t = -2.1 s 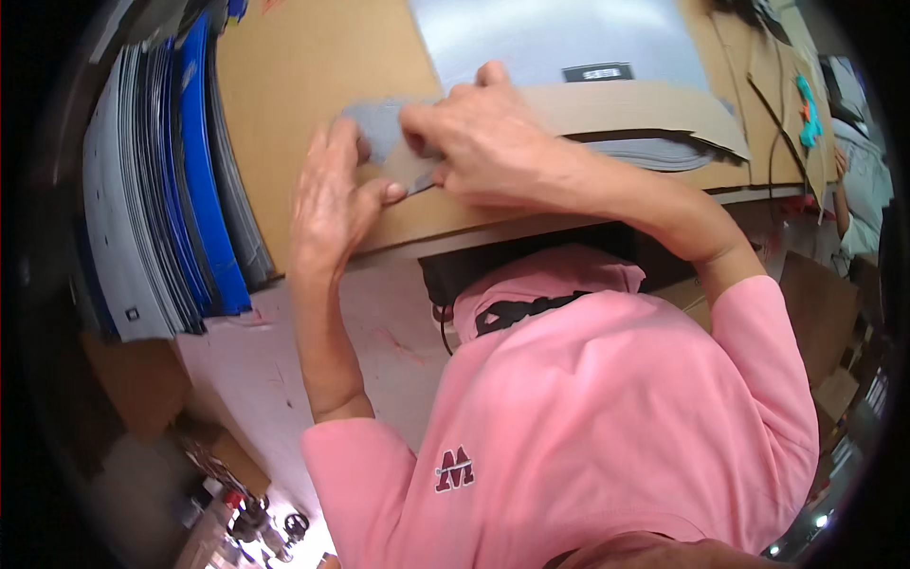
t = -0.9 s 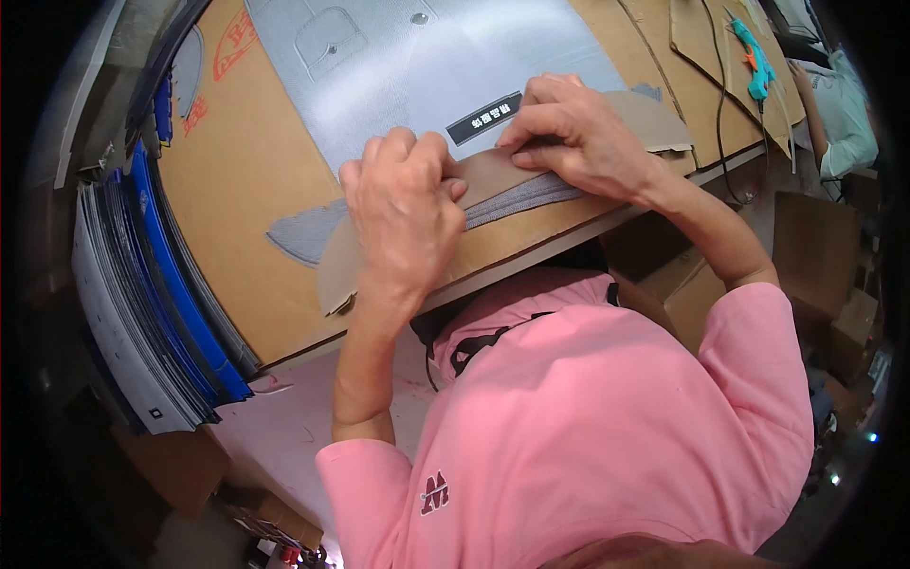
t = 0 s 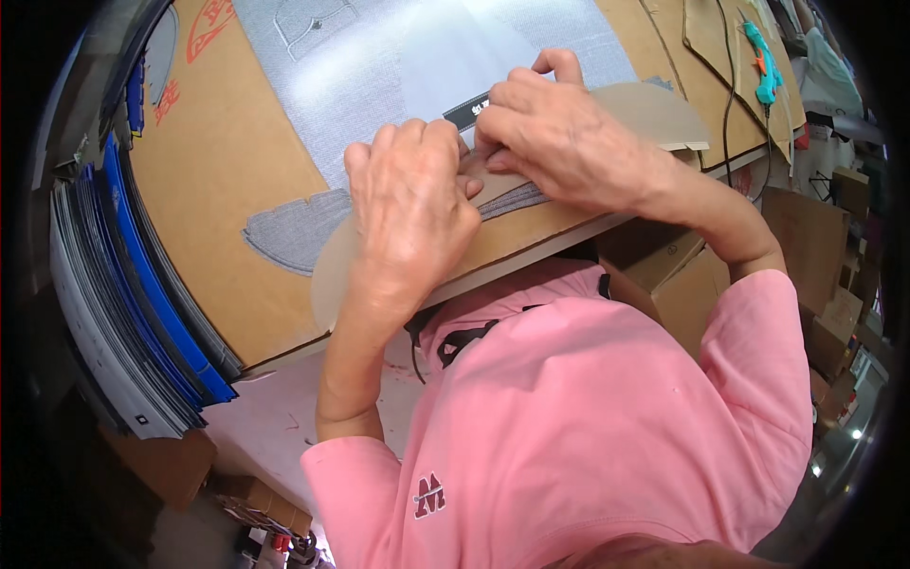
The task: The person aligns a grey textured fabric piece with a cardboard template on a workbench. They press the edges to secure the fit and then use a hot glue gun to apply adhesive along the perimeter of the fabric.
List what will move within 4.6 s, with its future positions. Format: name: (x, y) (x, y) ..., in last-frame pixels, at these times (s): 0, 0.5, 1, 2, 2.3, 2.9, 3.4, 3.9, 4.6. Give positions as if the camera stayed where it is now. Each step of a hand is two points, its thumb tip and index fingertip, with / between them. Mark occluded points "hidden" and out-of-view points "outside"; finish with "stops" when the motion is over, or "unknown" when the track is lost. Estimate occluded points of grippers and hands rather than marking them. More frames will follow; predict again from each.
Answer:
grey notched collar piece with tan backing: (491, 179) (478, 193) (440, 219) (440, 213) (438, 212) (480, 149) (487, 176) (530, 150) (554, 157)
left hand: (458, 176)/(451, 166) (386, 220)/(394, 215) (356, 255)/(352, 248) (346, 327)/(312, 305) (336, 309)/(294, 305) (327, 310)/(325, 309) (421, 211)/(405, 156) (457, 180)/(455, 166) (506, 165)/(534, 144)
right hand: (497, 159)/(497, 147) (531, 170)/(502, 161) (488, 191)/(445, 194) (438, 203)/(401, 226) (432, 203)/(399, 226) (412, 219)/(384, 231) (499, 153)/(491, 151) (588, 129)/(578, 114) (619, 128)/(607, 116)

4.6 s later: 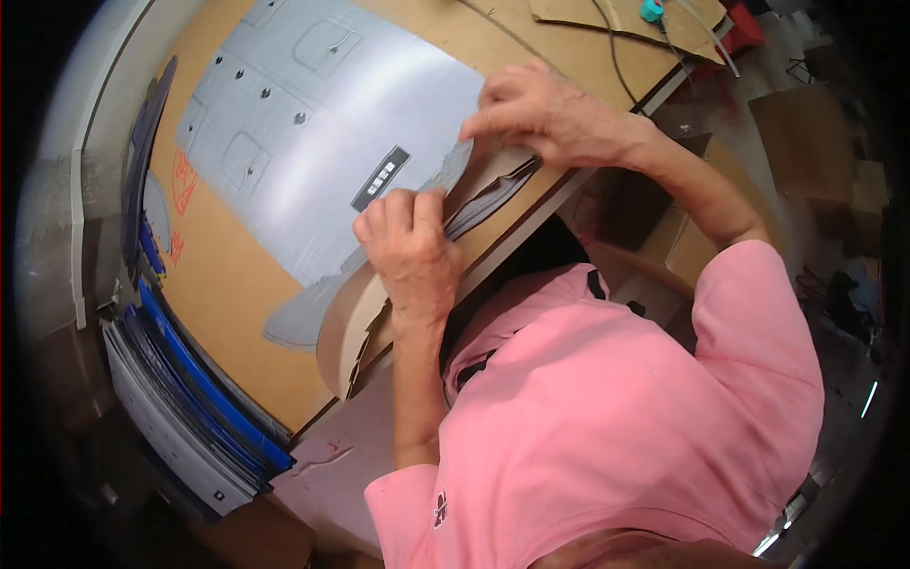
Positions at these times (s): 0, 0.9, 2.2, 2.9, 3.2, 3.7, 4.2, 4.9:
grey notched collar piece with tan backing: (458, 196) (484, 168) (474, 187) (488, 191) (428, 220) (401, 279) (263, 202) hidden
left hand: (425, 220)/(437, 194) (442, 200)/(464, 164) (439, 199)/(458, 171) (458, 205)/(475, 175) (413, 193)/(385, 147) (385, 312)/(351, 280) (294, 292)/(250, 276) (386, 316)/(322, 268)
right hand: (506, 141)/(487, 138) (584, 129)/(562, 123) (588, 146)/(572, 108) (606, 140)/(592, 135) (572, 187)/(533, 169) (507, 292)/(441, 246) (460, 151)/(423, 128) outside

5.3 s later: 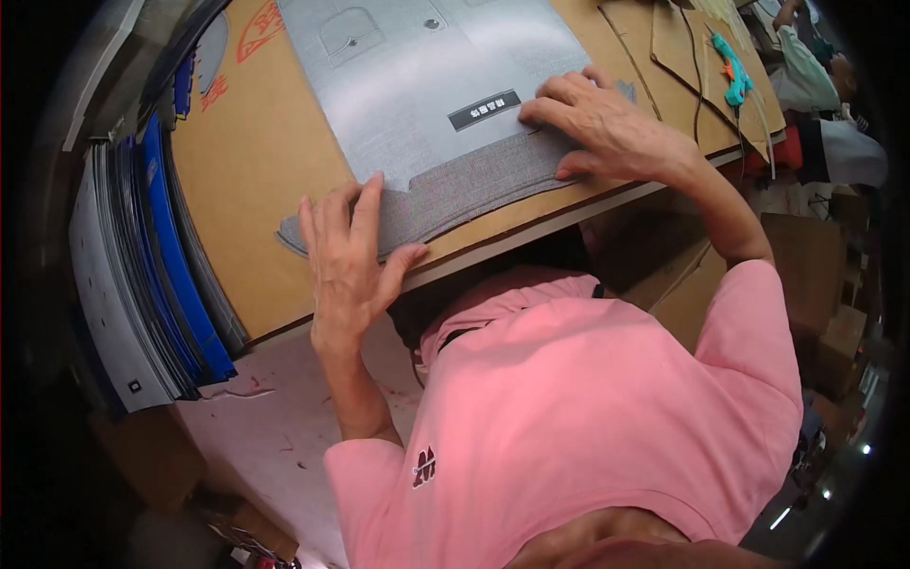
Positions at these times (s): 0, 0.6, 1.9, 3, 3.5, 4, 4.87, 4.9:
grey notched collar piece with tan backing: (469, 182) (466, 164) (456, 166) (458, 164) (459, 168) (462, 178) (462, 193) (461, 193)
stack of grey fabric collar pieces: (472, 193) (465, 168) (460, 183) (460, 206) stops
left hand: (415, 248)/(376, 177) (388, 194)/(382, 183) (418, 163)/(416, 155) (447, 200)/(422, 150) (449, 199)/(426, 153) (428, 178)/(429, 168) (432, 188)/(433, 181) (434, 191)/(434, 181)
right hand: (561, 163)/(532, 116) (547, 136)/(548, 124) (489, 139)/(480, 129) (505, 168)/(474, 131) (504, 162)/(481, 136) (486, 168)/(475, 150) (493, 183)/(497, 180) (494, 187)/(499, 183)

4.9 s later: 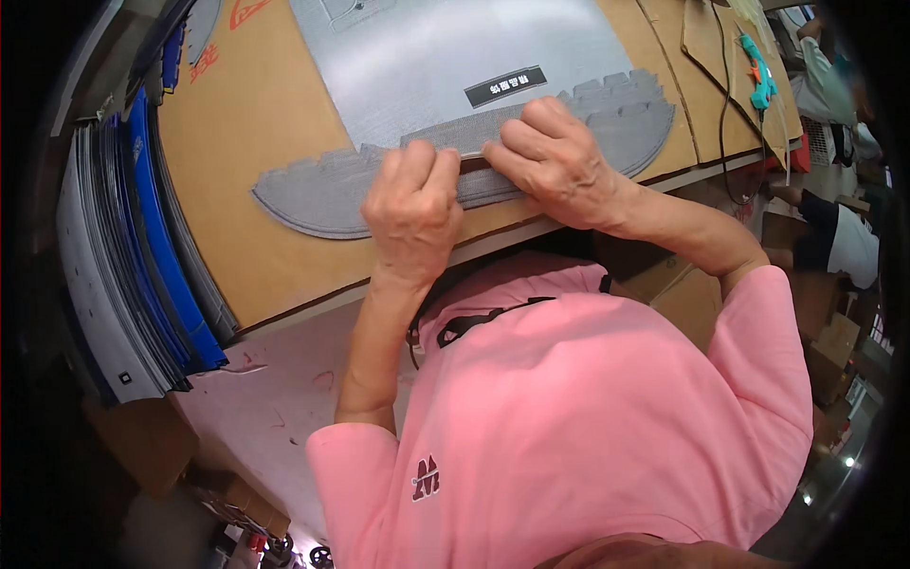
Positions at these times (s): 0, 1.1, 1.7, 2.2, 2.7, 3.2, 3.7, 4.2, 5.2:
grey notched collar piece with tan backing: (473, 174) (485, 174) (484, 175) (469, 187) (471, 194) (475, 176) (493, 144) (518, 95) (482, 21)
left hand: (445, 170)/(445, 159) (465, 192)/(459, 164) (481, 201)/(457, 168) (461, 216)/(462, 190) (457, 220)/(451, 188) (455, 196)/(441, 165) (484, 157)/(443, 161) (471, 108)/(464, 115) (435, 57)/(443, 25)
right hand: (512, 170)/(518, 166) (504, 169)/(548, 135) (540, 170)/(577, 139) (479, 174)/(519, 140) (462, 181)/(492, 145) (522, 167)/(523, 145) (547, 152)/(547, 138) (560, 118)/(580, 101) (538, 46)/(537, 26)

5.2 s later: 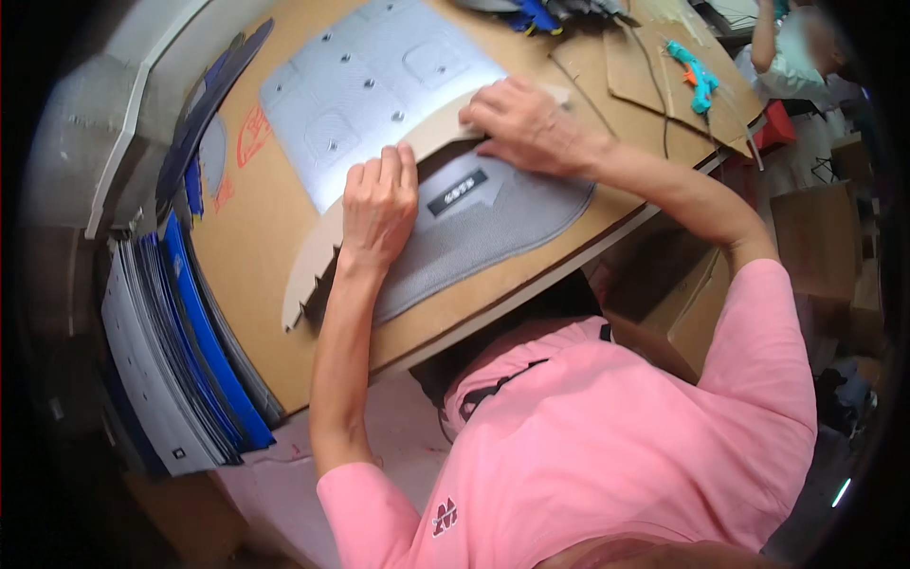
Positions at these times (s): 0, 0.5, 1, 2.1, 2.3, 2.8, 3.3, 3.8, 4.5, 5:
grey notched collar piece with tan backing: (429, 135) (437, 134) (434, 135) (456, 109) (459, 104) (466, 108) (461, 105) (451, 124) (418, 142) (380, 147)
left hand: (402, 175)/(401, 147) (397, 194)/(428, 148) (433, 177)/(437, 151) (486, 130)/(463, 124) (481, 122)/(461, 125) (483, 134)/(460, 136) (483, 127)/(464, 130) (482, 135)/(462, 130) (353, 261)/(330, 232) (303, 226)/(300, 206)
right hand: (480, 142)/(473, 126) (474, 146)/(472, 137) (469, 149)/(467, 115) (494, 123)/(474, 78) (524, 126)/(511, 96) (514, 122)/(491, 78) (550, 117)/(548, 105) (541, 106)/(511, 61) (377, 218)/(362, 205) (340, 183)/(332, 177)

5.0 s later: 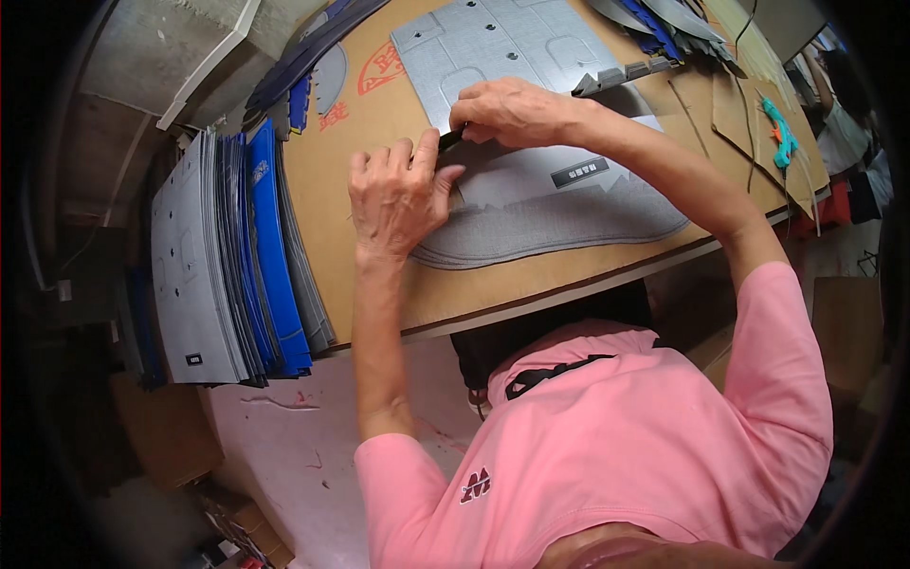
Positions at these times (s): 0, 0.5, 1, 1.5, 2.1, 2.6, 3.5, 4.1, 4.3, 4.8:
grey notched collar piece with tan backing: (519, 114) (507, 115) (522, 120) (519, 134) (539, 138) stops
left hand: (426, 161)/(430, 142) (419, 142)/(419, 137) (430, 174)/(433, 169) (451, 193)/(454, 188) (448, 189)/(447, 185) (449, 191)/(430, 170) (454, 181)/(430, 161) (450, 194)/(428, 179) (451, 204)/(432, 197) (451, 195)/(424, 178)
right hand: (469, 135)/(462, 127) (466, 142)/(462, 124) (479, 152)/(480, 147) (481, 186)/(467, 169) (475, 183)/(475, 169) (456, 184)/(459, 166) (472, 178)/(480, 164) (458, 175)/(457, 163) (461, 172)/(466, 168) (469, 188)/(473, 180)

